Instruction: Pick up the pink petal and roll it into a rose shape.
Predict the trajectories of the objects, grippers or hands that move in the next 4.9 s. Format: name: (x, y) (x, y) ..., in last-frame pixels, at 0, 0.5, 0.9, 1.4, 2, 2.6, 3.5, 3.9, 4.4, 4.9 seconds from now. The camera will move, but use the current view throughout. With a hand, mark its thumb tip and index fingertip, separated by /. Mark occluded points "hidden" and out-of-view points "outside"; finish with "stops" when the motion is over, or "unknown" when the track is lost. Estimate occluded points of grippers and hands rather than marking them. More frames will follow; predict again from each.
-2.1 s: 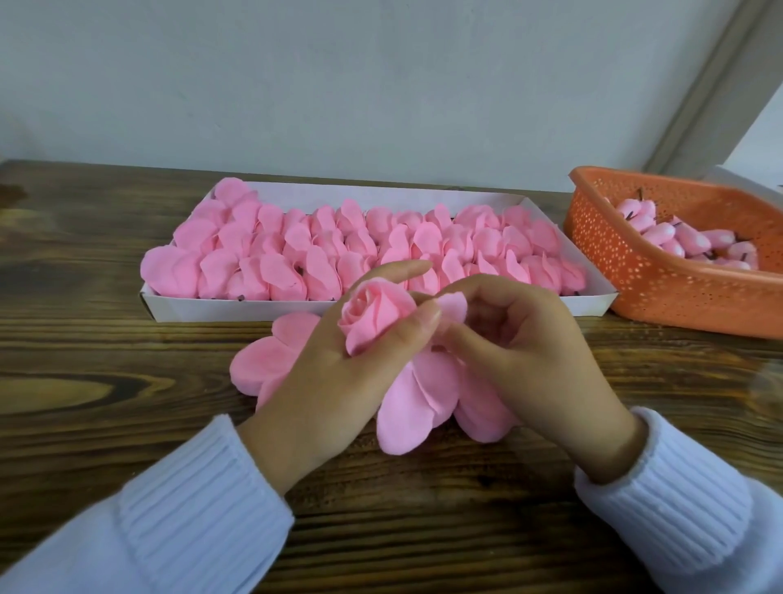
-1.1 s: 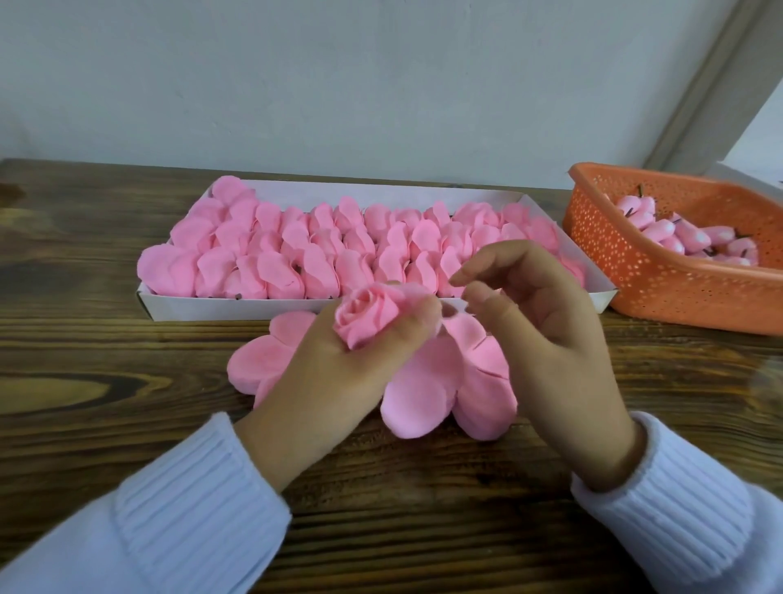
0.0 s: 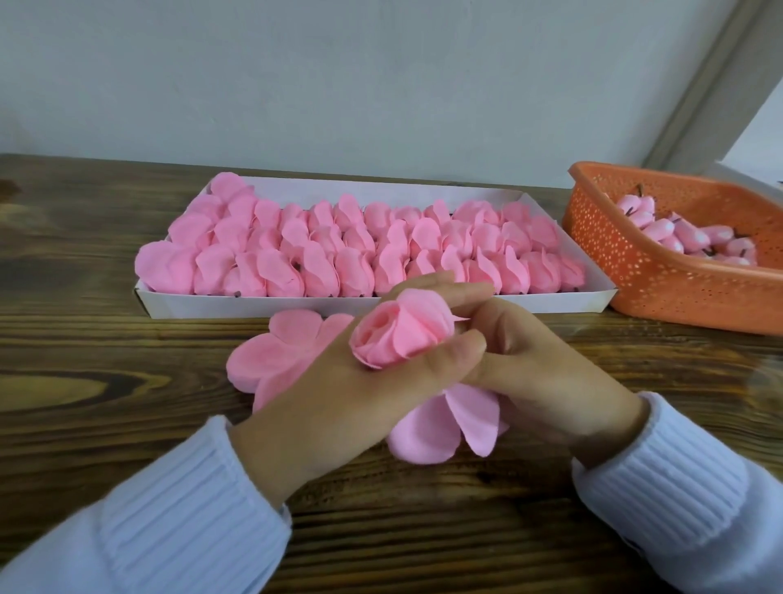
pink foam rose: (404, 331) (382, 314) (383, 314) (407, 333) (375, 313) (413, 336) (381, 311) (406, 326) (372, 308) (403, 320)
left hand: (474, 346)/(493, 285) (453, 291)/(471, 282) (441, 302)/(454, 243) (479, 328)/(504, 295) (460, 311)/(450, 330) (503, 380)/(511, 309) (471, 300)/(449, 246) (484, 332)/(488, 315) (454, 296)/(462, 319) (489, 346)/(482, 315)
right hand: (427, 352)/(378, 319) (440, 319)/(409, 316) (440, 311)/(440, 303) (441, 301)/(449, 295) (425, 355)/(421, 289) (426, 355)/(390, 312) (447, 299)/(450, 288) (448, 296)/(460, 299) (413, 344)/(408, 290) (410, 338)/(396, 294)

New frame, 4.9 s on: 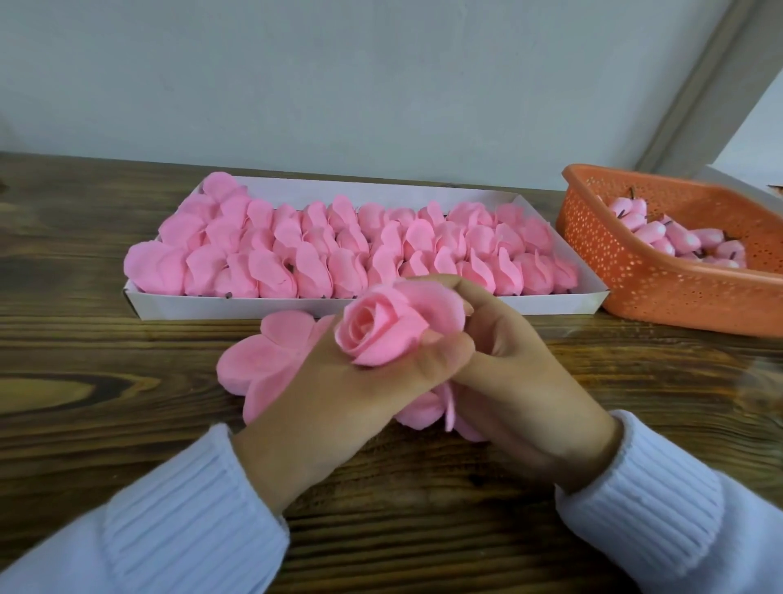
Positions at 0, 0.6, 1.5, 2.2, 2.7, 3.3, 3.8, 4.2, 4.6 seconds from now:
pink foam rose: (394, 322) (377, 325) (415, 355) (410, 354) (398, 338) (382, 315) (377, 318) (375, 326) (367, 323)
left hand: (479, 349)/(474, 317) (476, 335)/(478, 320) (515, 394)/(498, 356) (428, 383)/(424, 335) (481, 372)/(463, 323) (474, 343)/(460, 304) (448, 332)/(459, 323) (461, 338)/(464, 337) (449, 325)/(455, 342)
right hand: (402, 340)/(388, 296) (421, 335)/(379, 306) (447, 302)/(489, 261) (416, 343)/(378, 322) (441, 308)/(412, 253) (408, 353)/(376, 322) (406, 329)/(378, 367) (414, 341)/(352, 351) (412, 345)/(364, 328)

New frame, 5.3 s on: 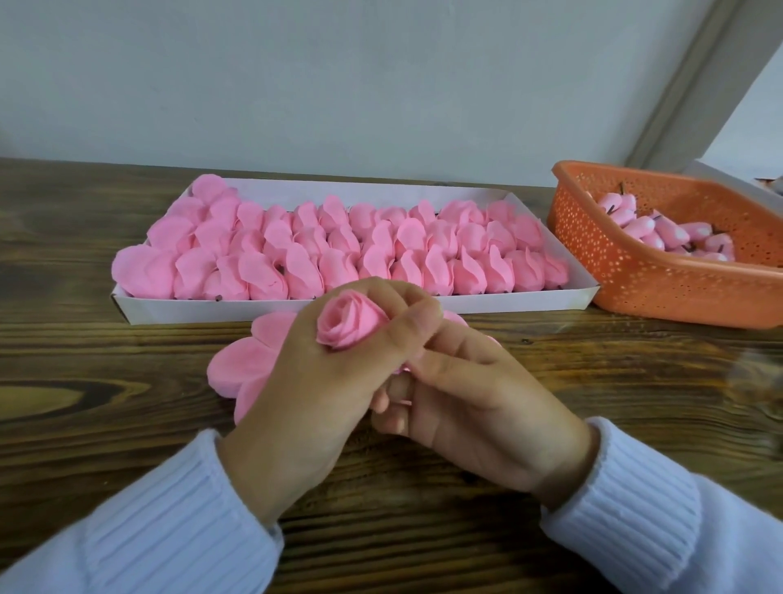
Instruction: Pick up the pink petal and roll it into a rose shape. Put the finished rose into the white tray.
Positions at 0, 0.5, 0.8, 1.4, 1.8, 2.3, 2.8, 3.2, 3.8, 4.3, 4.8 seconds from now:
pink foam rose: (352, 320) (361, 329) (364, 333) (356, 335) (356, 337) (395, 374) (344, 320) (396, 291) (348, 213) (229, 130) (236, 176)
left hand: (440, 326)/(424, 349) (448, 337)/(455, 340) (464, 344)/(455, 343) (439, 322)/(447, 350) (433, 310)/(436, 340) (438, 339)/(424, 374) (403, 276)/(428, 306) (422, 309)/(410, 254) (368, 215)/(321, 145) (235, 129)/(235, 104) (242, 183)/(244, 163)
right hand: (390, 339)/(351, 333) (387, 336)/(339, 372) (393, 331)/(340, 338) (400, 347)/(352, 324) (397, 316)/(345, 310) (379, 362)/(347, 326) (363, 371)/(355, 318) (412, 320)/(390, 347) (439, 307)/(394, 293) (415, 321)/(395, 312) (409, 316)/(384, 318)

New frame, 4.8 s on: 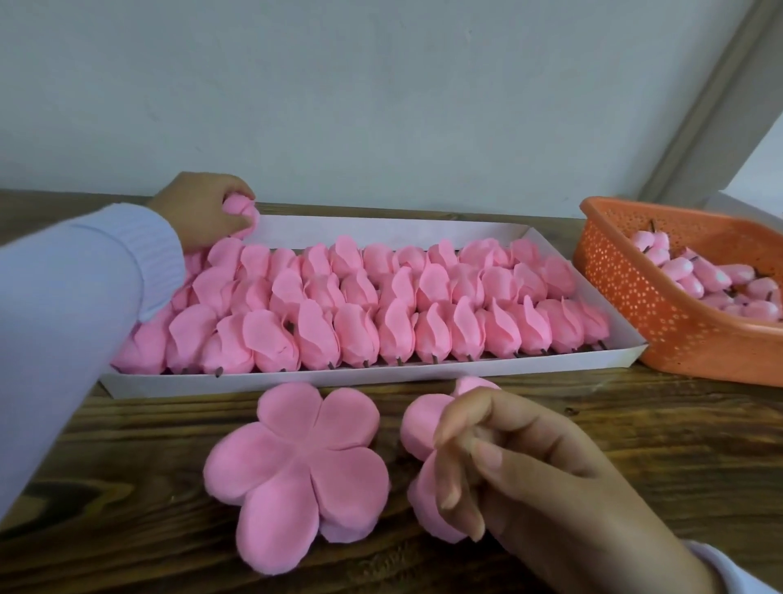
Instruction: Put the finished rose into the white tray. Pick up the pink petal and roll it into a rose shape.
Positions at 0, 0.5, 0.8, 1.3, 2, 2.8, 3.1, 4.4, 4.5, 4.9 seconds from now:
pink foam rose: (240, 213) (240, 234) (246, 230) (250, 238) (247, 240) (240, 245) stops
pink flower-shaped petal piece: (434, 447) (434, 447) (434, 447) (434, 447) (434, 447) (434, 447) (485, 455) (449, 439) (443, 433) (446, 427)
left hand: (246, 221)/(249, 198) (244, 223)/(247, 230) (256, 222)/(247, 203) (266, 226)/(263, 235) (284, 217)/(259, 236) (437, 401)/(424, 385) (436, 407)/(432, 402) (403, 350)/(394, 386) (389, 345)/(393, 380) (390, 368)/(430, 400)
right hand: (474, 444)/(434, 434) (463, 450)/(424, 440) (463, 452)/(426, 446) (462, 459)/(426, 453) (489, 458)/(452, 429) (535, 367)/(550, 358) (537, 364)/(551, 349) (669, 236)/(668, 239) (672, 256)/(669, 268) unknown

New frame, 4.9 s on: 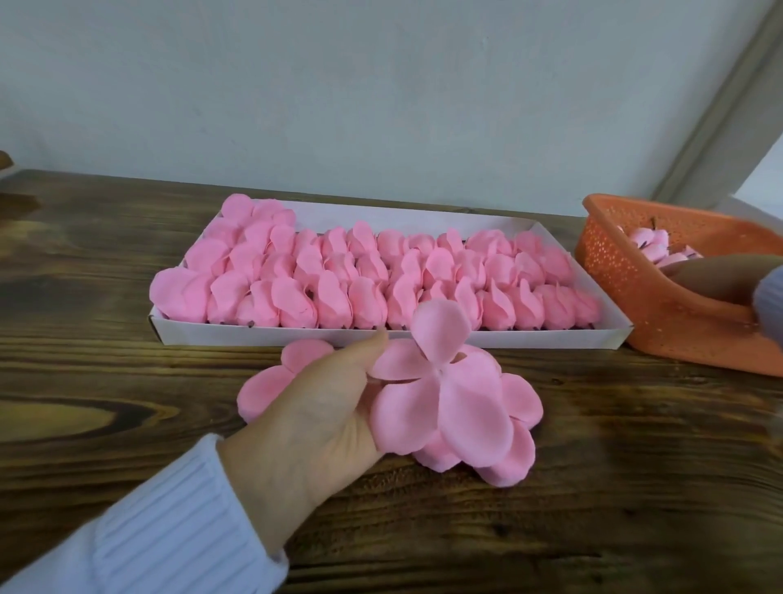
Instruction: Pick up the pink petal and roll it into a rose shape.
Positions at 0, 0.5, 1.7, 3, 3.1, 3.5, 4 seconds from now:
pink flower-shaped petal piece: (438, 374) (436, 372) (439, 370) (459, 393) (457, 391) (466, 403) (463, 405)
pink rosebud core: hidden hidden (477, 326) (430, 378) (420, 366) (436, 385) (428, 374)
left hand: (394, 325)/(425, 348) (418, 367)/(432, 343) (397, 341)/(414, 346) (474, 377)/(477, 386) (467, 365)/(470, 384) (485, 391)/(503, 369) (474, 372)/(501, 381)

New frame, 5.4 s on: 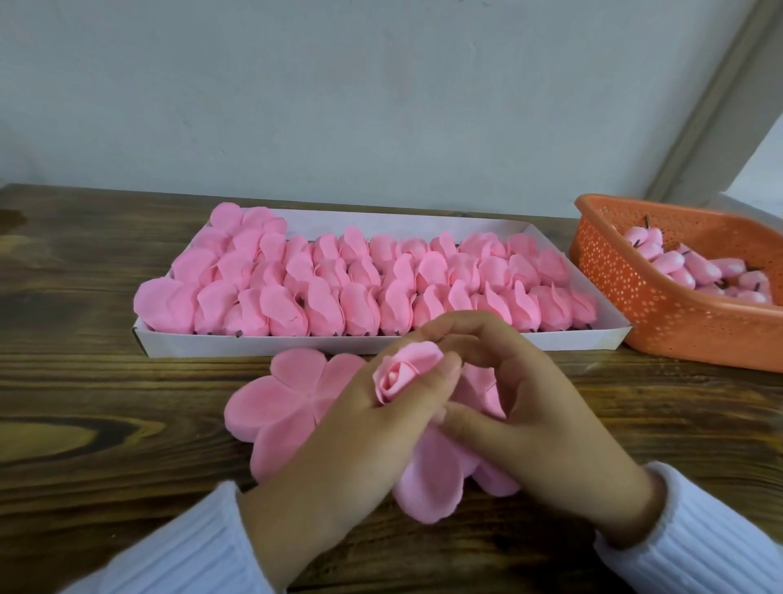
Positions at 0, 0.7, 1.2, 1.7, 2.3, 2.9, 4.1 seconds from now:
pink flower-shaped petal piece: (438, 416) (430, 394) (438, 392) (432, 391) (436, 391) (424, 392) (415, 362)
pink rosebud core: (398, 377) (371, 365) (400, 383) (385, 378) (392, 371) (376, 364) (378, 357)
left hand: (468, 367)/(499, 362) (422, 341)/(432, 322) (474, 355)/(492, 338) (462, 330)/(495, 362) (471, 392)/(496, 370) (446, 365)/(441, 346) (454, 348)/(453, 384)
right hand: (416, 399)/(416, 331) (449, 350)/(451, 349) (460, 353)/(460, 362) (470, 358)/(455, 333) (416, 400)/(427, 320) (429, 377)/(433, 318) (434, 416)/(437, 322)

